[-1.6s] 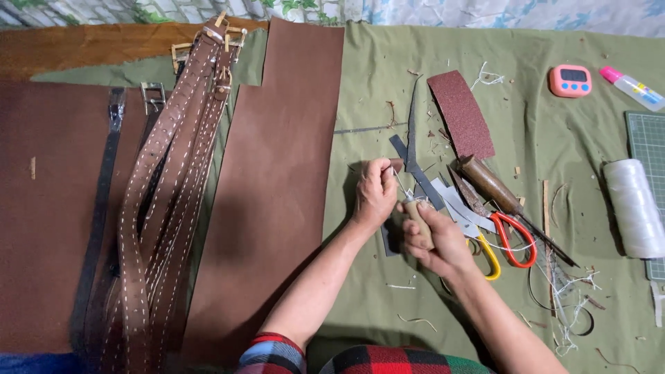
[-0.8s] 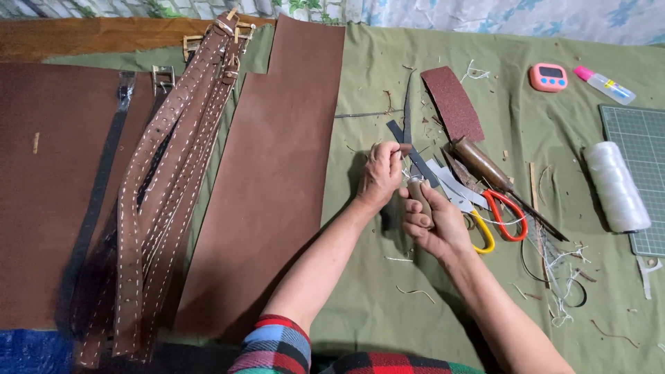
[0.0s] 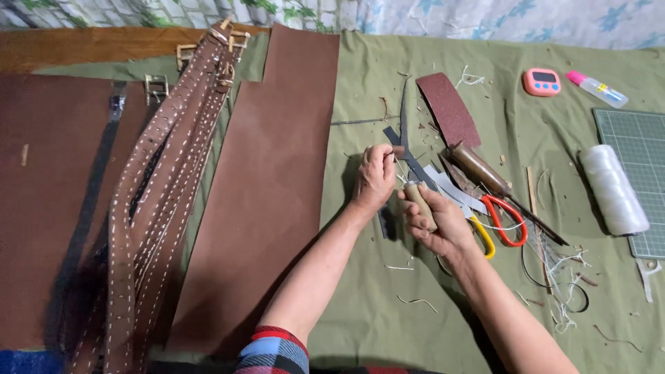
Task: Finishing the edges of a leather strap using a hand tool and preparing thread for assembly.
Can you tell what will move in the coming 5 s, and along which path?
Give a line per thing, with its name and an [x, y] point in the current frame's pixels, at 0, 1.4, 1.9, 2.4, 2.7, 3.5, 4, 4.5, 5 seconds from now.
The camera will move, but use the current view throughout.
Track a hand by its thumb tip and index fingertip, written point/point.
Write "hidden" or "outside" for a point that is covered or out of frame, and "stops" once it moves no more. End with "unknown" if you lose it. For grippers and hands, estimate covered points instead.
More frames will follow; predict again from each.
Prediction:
wooden-handled awl: [414, 194] [420, 190] [420, 188] [418, 188] [423, 189] [400, 204] [414, 196] [449, 183] [449, 183]
short brown leather strip with dark backing: [394, 152] [394, 150] [391, 150] [392, 149] [396, 151] [371, 143] [375, 146] [377, 147] [382, 148]
left hand: [392, 156]/[393, 148] [393, 155]/[393, 150] [388, 155]/[388, 150] [391, 155]/[392, 149] [394, 155]/[394, 147] [369, 145]/[367, 142] [371, 150]/[370, 145] [373, 150]/[372, 146] [381, 151]/[380, 148]
right hand: [419, 184]/[401, 194] [414, 194]/[421, 184] [423, 184]/[417, 192] [419, 186]/[413, 189] [424, 187]/[405, 193] [396, 217]/[399, 205] [415, 220]/[415, 208] [496, 227]/[492, 218] [585, 202]/[604, 180]

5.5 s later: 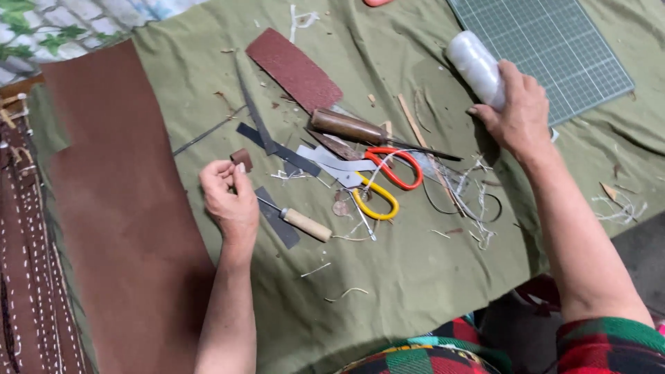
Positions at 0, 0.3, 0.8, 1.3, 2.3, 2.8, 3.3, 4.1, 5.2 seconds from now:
short brown leather strip with dark backing: [240, 161] [226, 167] [277, 172] [283, 166] stops
spool of white thread: [485, 76] [456, 73] [457, 165] [410, 183] [378, 203] [369, 218] [367, 316] [374, 309] [413, 182]
left hand: [235, 170]/[227, 165] [223, 175]/[214, 170] [266, 177]/[270, 172] [254, 211]/[265, 202] [284, 237]/[306, 240] [357, 242]/[357, 250] [292, 254]/[310, 268] [81, 225]/[123, 228] [56, 328]/[4, 322]
right hand: [474, 112]/[497, 70] [456, 102]/[477, 68] [472, 196]/[471, 157] [437, 201]/[409, 185] [416, 216]/[381, 199] [404, 235]/[383, 199] [417, 336]/[372, 280] [424, 313]/[385, 271] [436, 225]/[443, 176]

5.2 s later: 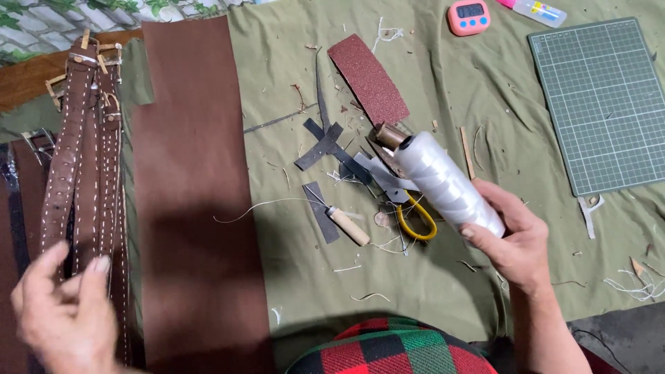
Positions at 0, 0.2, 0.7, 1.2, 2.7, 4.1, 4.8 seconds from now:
spool of white thread: [450, 188] [431, 203] [464, 139] [489, 117] stops
scissors with red and yellow handles: [409, 191] [409, 191] [409, 191] [409, 191] [468, 242] [403, 230] [477, 225]
narrow strip with grey and black sides: [393, 179] hidden hidden hidden hidden [387, 220] [399, 200]
left hand: [100, 261]/[58, 246] [324, 247]/[304, 189] [436, 163]/[435, 168] [426, 151]/[427, 147] [415, 153]/[417, 152] [391, 238]/[385, 229] [382, 238]/[379, 235]
right hand: [463, 233]/[478, 187] [449, 248]/[461, 197] [464, 172]/[492, 139] [482, 140]/[512, 113] [469, 255]/[441, 229] [392, 256]/[399, 202] [467, 247]/[493, 195]

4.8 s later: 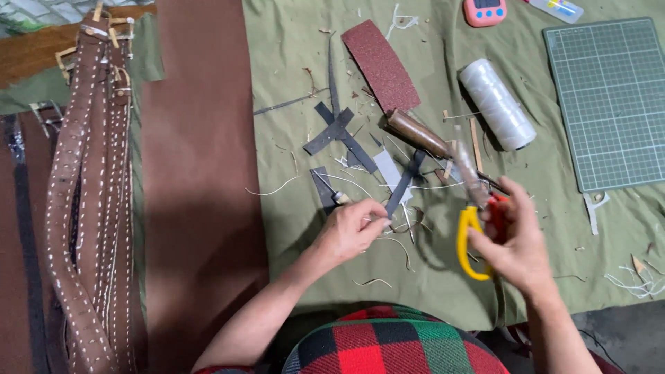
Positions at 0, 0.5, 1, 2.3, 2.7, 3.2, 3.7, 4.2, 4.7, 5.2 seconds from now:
wooden-handled awl: [343, 201] [343, 201] [343, 201] [343, 201] [343, 201] [343, 201] [343, 201] [349, 214] [375, 228] [382, 231]
short brown leather strip with dark backing: [329, 133] [329, 133] [329, 133] [329, 133] [334, 126] [331, 128] [337, 134] [320, 156] [333, 205] [335, 209]
scissors with red and yellow handles: [481, 211] [552, 187] [536, 178] stops
length of white thread: [364, 194] [303, 209] [327, 208] hidden [473, 205] [441, 250] [431, 250] [440, 242] stops
narrow strip with grey and black sides: [405, 184] [391, 186] stops
left hand: [387, 222]/[384, 220] [296, 200]/[291, 185] [343, 213]/[350, 183] [306, 154]/[306, 150] [340, 129]/[332, 120] [338, 130]/[329, 118] [337, 136]/[331, 123] [327, 147]/[325, 138] [334, 191]/[329, 168] [338, 193]/[333, 169]
right hand: [470, 233]/[498, 182] [538, 201]/[570, 172] [378, 211]/[368, 193] [591, 217]/[586, 204] [489, 207]/[485, 205] [424, 228]/[419, 224] [384, 231]/[383, 226] [350, 228]/[350, 210] [381, 243]/[372, 233] [388, 245]/[376, 232]

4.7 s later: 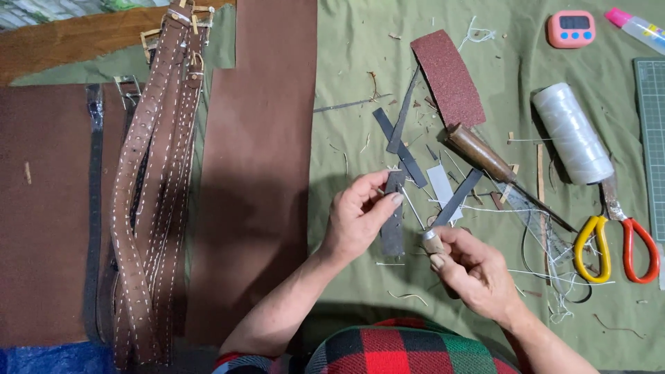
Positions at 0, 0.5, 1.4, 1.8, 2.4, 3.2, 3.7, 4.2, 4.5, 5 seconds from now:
wooden-handled awl: [432, 242] [437, 246] [440, 251] [434, 252] [432, 251] [459, 244] [462, 244] [454, 249] [455, 248] [440, 258]
short brown leather strip with dark backing: [393, 212] [396, 217] [396, 220] [394, 224] [396, 222] [419, 222] [425, 219] [410, 208] [409, 209] [411, 214]
left hand: [397, 198]/[394, 175] [402, 202]/[400, 176] [397, 200]/[403, 185] [398, 203]/[400, 188] [394, 200]/[402, 195] [416, 227]/[406, 183] [415, 246]/[428, 223] [409, 228]/[402, 234] [406, 226]/[397, 225] [386, 209]/[394, 221]
right hand: [436, 259]/[426, 246] [442, 263]/[430, 247] [451, 264]/[431, 253] [435, 273]/[428, 248] [433, 272]/[428, 246] [475, 246]/[446, 244] [476, 248]/[450, 241] [468, 254]/[443, 248] [469, 254]/[443, 246] [445, 279]/[434, 251]

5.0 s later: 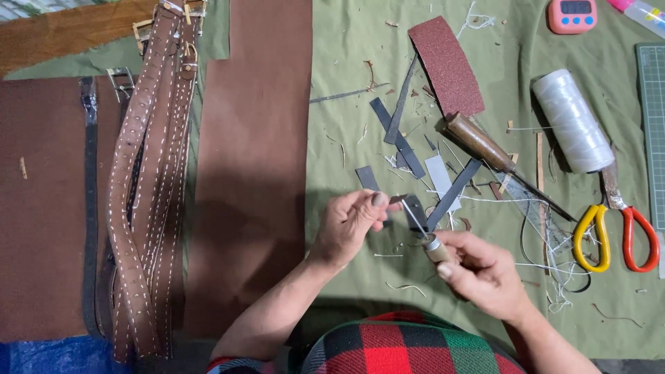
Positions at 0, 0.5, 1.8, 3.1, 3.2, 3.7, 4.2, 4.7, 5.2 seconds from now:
wooden-handled awl: [435, 249] [420, 243] [438, 260] [424, 260] [422, 257] [419, 260] [415, 252] [403, 269] [409, 278]
short brown leather strip with dark backing: [405, 205] [396, 188] [398, 181] [398, 212] [398, 210] [399, 212] [404, 198] [404, 220] [414, 221]
length of white thread: [530, 265] [530, 265] [530, 265] [530, 265] [530, 265] [530, 265] [530, 265] [455, 257] [446, 248]
left hand: [380, 200]/[390, 212] [392, 208]/[394, 211] [387, 210]/[391, 219] [389, 228]/[396, 214] [390, 225]/[395, 212] [389, 228]/[396, 216] [396, 219]/[404, 208] [407, 233]/[400, 216] [418, 245]/[413, 233]
right hand: [441, 270]/[430, 242] [418, 264]/[418, 233] [450, 261]/[416, 254] [426, 278]/[417, 248] [422, 271]/[424, 239] [426, 278]/[413, 250] [420, 271]/[410, 241] [447, 250]/[438, 225] [437, 236]/[442, 211]

